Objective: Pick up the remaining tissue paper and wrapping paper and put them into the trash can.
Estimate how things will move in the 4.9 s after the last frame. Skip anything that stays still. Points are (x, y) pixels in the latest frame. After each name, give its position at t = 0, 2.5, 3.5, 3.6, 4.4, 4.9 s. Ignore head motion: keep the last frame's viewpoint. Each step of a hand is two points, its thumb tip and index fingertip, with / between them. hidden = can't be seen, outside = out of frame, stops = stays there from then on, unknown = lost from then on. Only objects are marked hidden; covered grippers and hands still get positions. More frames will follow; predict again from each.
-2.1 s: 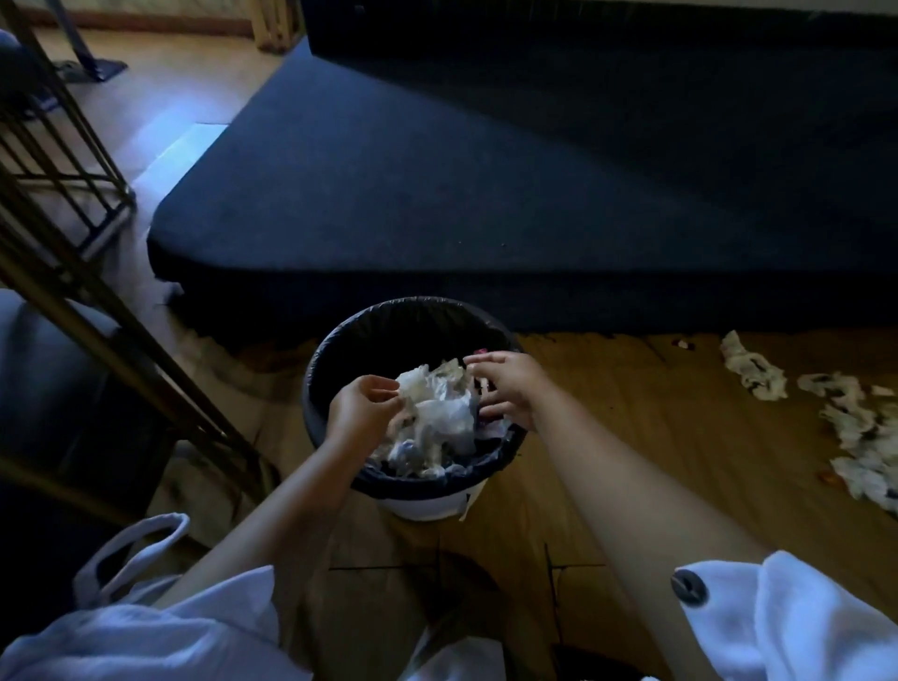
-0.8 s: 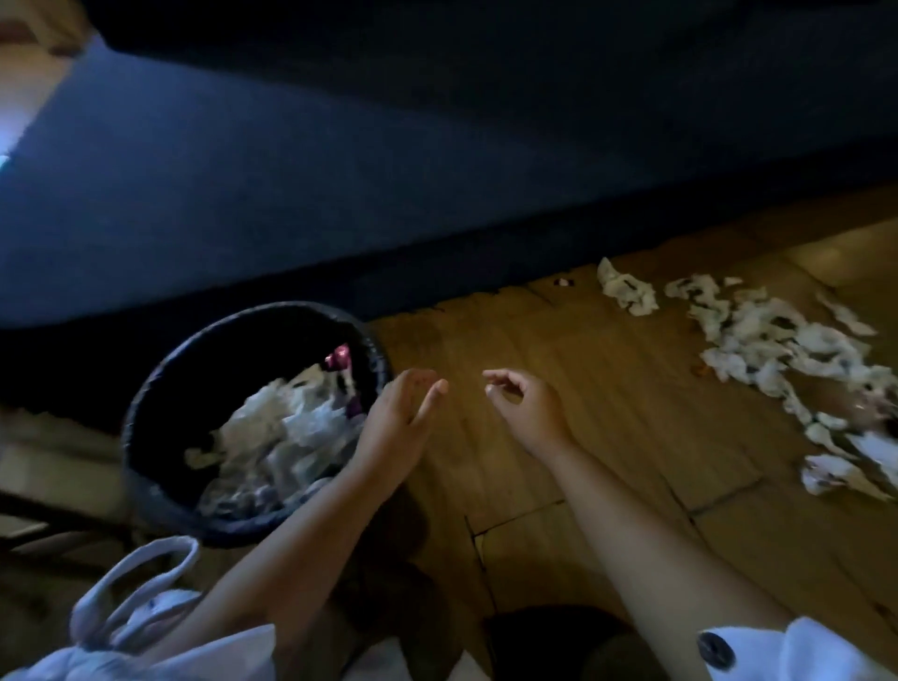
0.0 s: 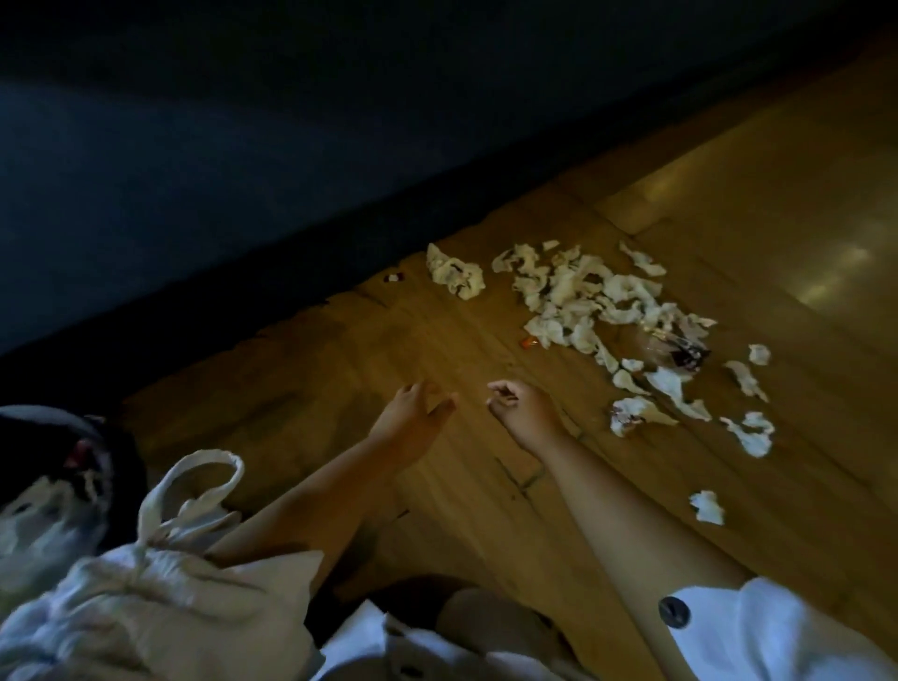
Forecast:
tissue with purple patch: (638, 414) (642, 439) (591, 412) (570, 399) outside outside
small crumpled tissue piece: (707, 507) (694, 489) (627, 404) (616, 394) (40, 532) (28, 512)
left hand: (457, 393)/(439, 388) (641, 459)/(635, 452) (592, 425)/(573, 414) (572, 418)/(556, 413) outside outside
right hand: (485, 398)/(486, 386) (699, 491)/(690, 488) (634, 417)/(633, 413) (626, 406)/(622, 401) (11, 543)/outside outside

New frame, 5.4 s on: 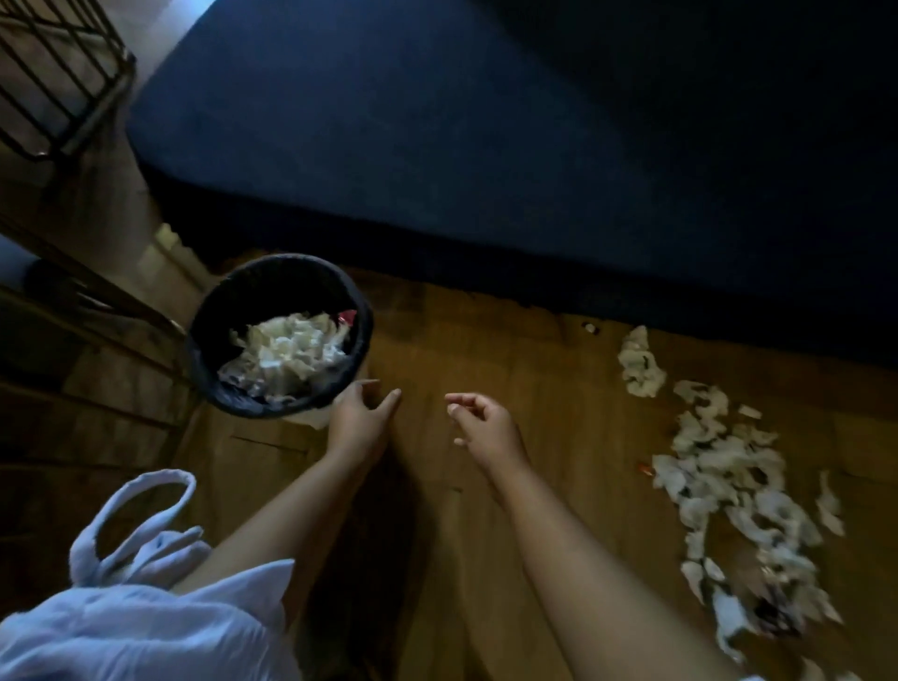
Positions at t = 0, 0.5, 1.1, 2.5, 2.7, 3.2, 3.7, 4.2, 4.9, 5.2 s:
curved white tissue piece: (727, 623) (727, 623) (727, 623) (727, 623) (727, 623) (727, 623) (727, 623) (729, 617) (724, 668) (737, 680)
small bunch of crumpled tissues: outside outside outside outside outside outside outside outside (758, 618) (792, 643)
clear plastic wrapper: (765, 597) (765, 597) (765, 597) (765, 597) (765, 597) (765, 597) (765, 597) (765, 597) (758, 594) (766, 624)
left hand: (398, 389)/(377, 382) (729, 654)/(687, 610) outside outside outside outside outside (745, 665)/(740, 642) outside outside
right hand: (454, 406)/(445, 398) (789, 661)/(777, 652) outside outside outside outside outside/(872, 676) outside (771, 620)/(773, 611) (809, 647)/(814, 641)

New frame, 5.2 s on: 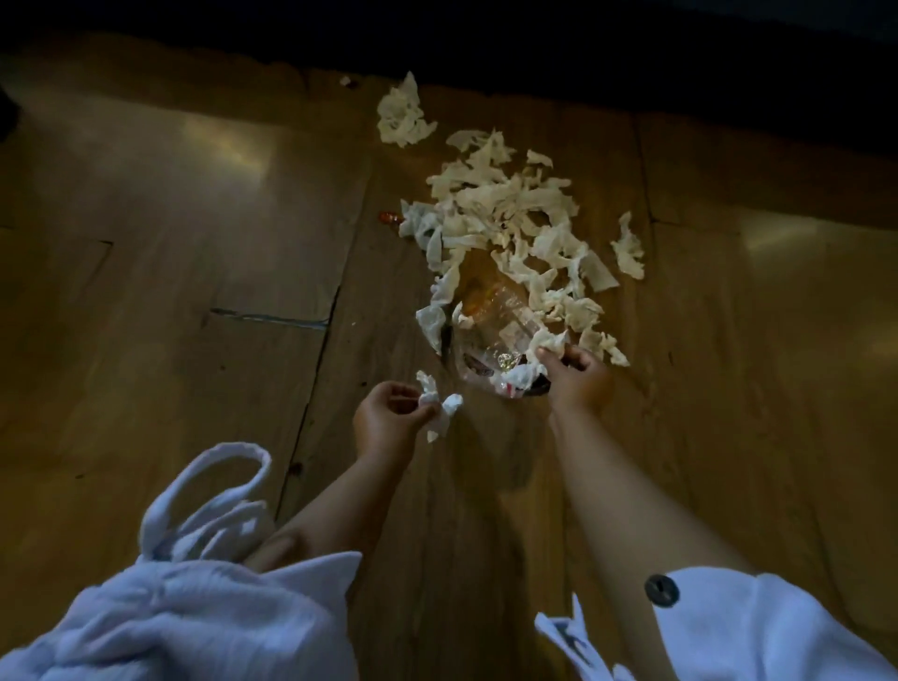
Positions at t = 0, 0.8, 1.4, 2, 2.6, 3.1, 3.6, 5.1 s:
curved white tissue piece: (438, 406) hidden hidden outside outside hidden hidden hidden
small bunch of crumpled tissues: (530, 362) hidden hidden outside outside hidden hidden hidden
clear plastic wrapper: (498, 344) hidden hidden outside outside outside outside hidden

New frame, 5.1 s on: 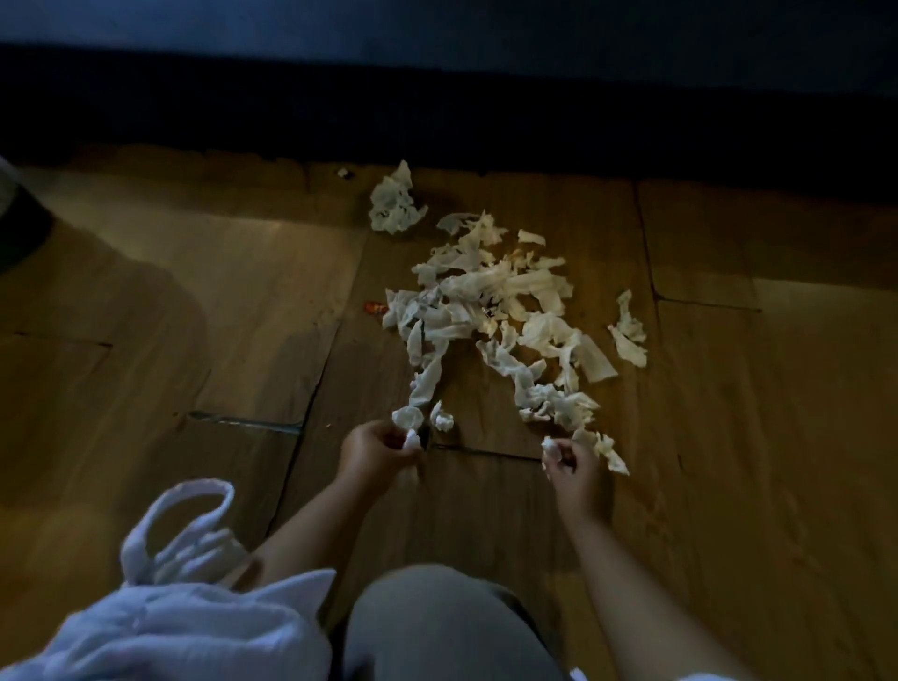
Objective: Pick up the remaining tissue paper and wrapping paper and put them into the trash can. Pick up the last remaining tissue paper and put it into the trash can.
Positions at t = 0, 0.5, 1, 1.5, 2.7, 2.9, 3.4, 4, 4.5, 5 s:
bunch of tissue strips: (410, 425) (414, 424) (424, 447) (444, 438) (440, 411) (437, 404) (427, 354) (416, 343) (312, 196) outside
large trailing bunch of tissues: (589, 445) (578, 446) (535, 451) (527, 412) (537, 377) (573, 376) (551, 374) (534, 363) (489, 153) hidden
left hand: (418, 448)/(414, 435) (423, 419)/(419, 415) (429, 443)/(431, 434) (448, 427)/(454, 414) (443, 408)/(439, 394) (444, 396)/(438, 384) (438, 339)/(404, 318) (418, 325)/(401, 323) outside/(228, 65) unknown
right hand: (548, 450)/(551, 442) (599, 446)/(606, 439) (540, 473)/(541, 461) (529, 413)/(531, 396) (535, 378)/(551, 351) (570, 362)/(586, 350) (547, 387)/(559, 373) (530, 353)/(548, 348) (464, 67)/(510, 109) unknown

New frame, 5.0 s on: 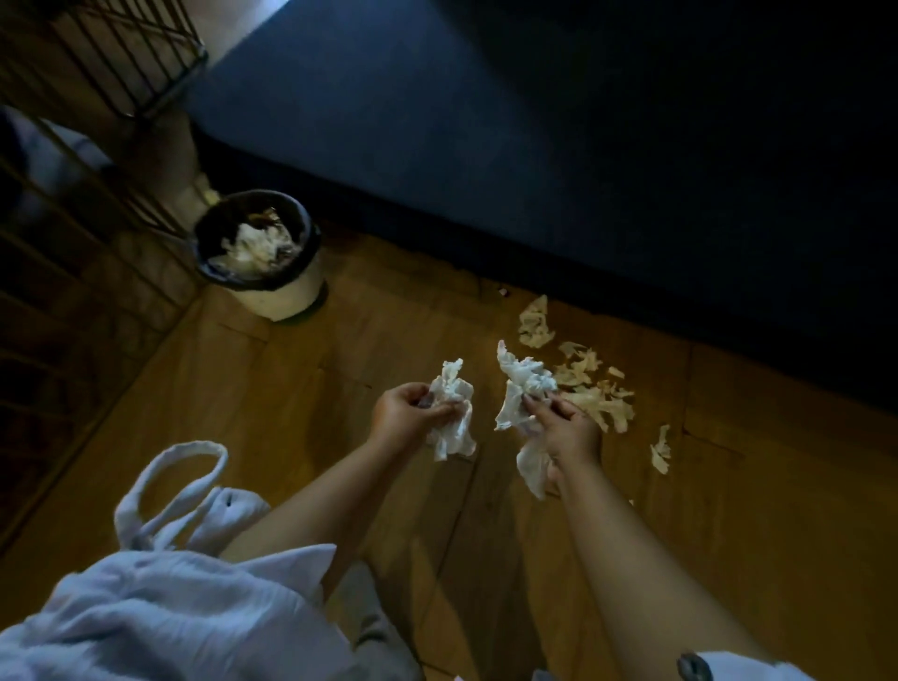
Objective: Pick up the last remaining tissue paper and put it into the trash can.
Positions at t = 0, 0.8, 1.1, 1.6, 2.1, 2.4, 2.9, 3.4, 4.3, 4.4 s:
bunch of tissue strips: (452, 410) (260, 258) (223, 236) (235, 249) (244, 247) (244, 247) hidden hidden hidden hidden
large trailing bunch of tissues: (526, 400) (317, 250) (274, 217) (268, 244) (269, 242) (269, 242) hidden hidden hidden hidden
left hand: (464, 409)/(449, 399) (239, 226)/(237, 231) (203, 203)/(201, 204) (222, 217)/(216, 226) (250, 224)/(254, 231) (352, 275)/(353, 277) (478, 364)/(475, 365) (536, 360)/(529, 359) (557, 421)/(553, 394) (554, 419)/(562, 404)
right hand: (523, 401)/(534, 393) (287, 218)/(304, 219) (244, 186)/(259, 190) (251, 210)/(267, 220) (295, 231)/(294, 231) (384, 293)/(382, 290) (534, 401)/(531, 396) (582, 398)/(580, 395) (604, 426)/(606, 426) (618, 445)/(623, 444)

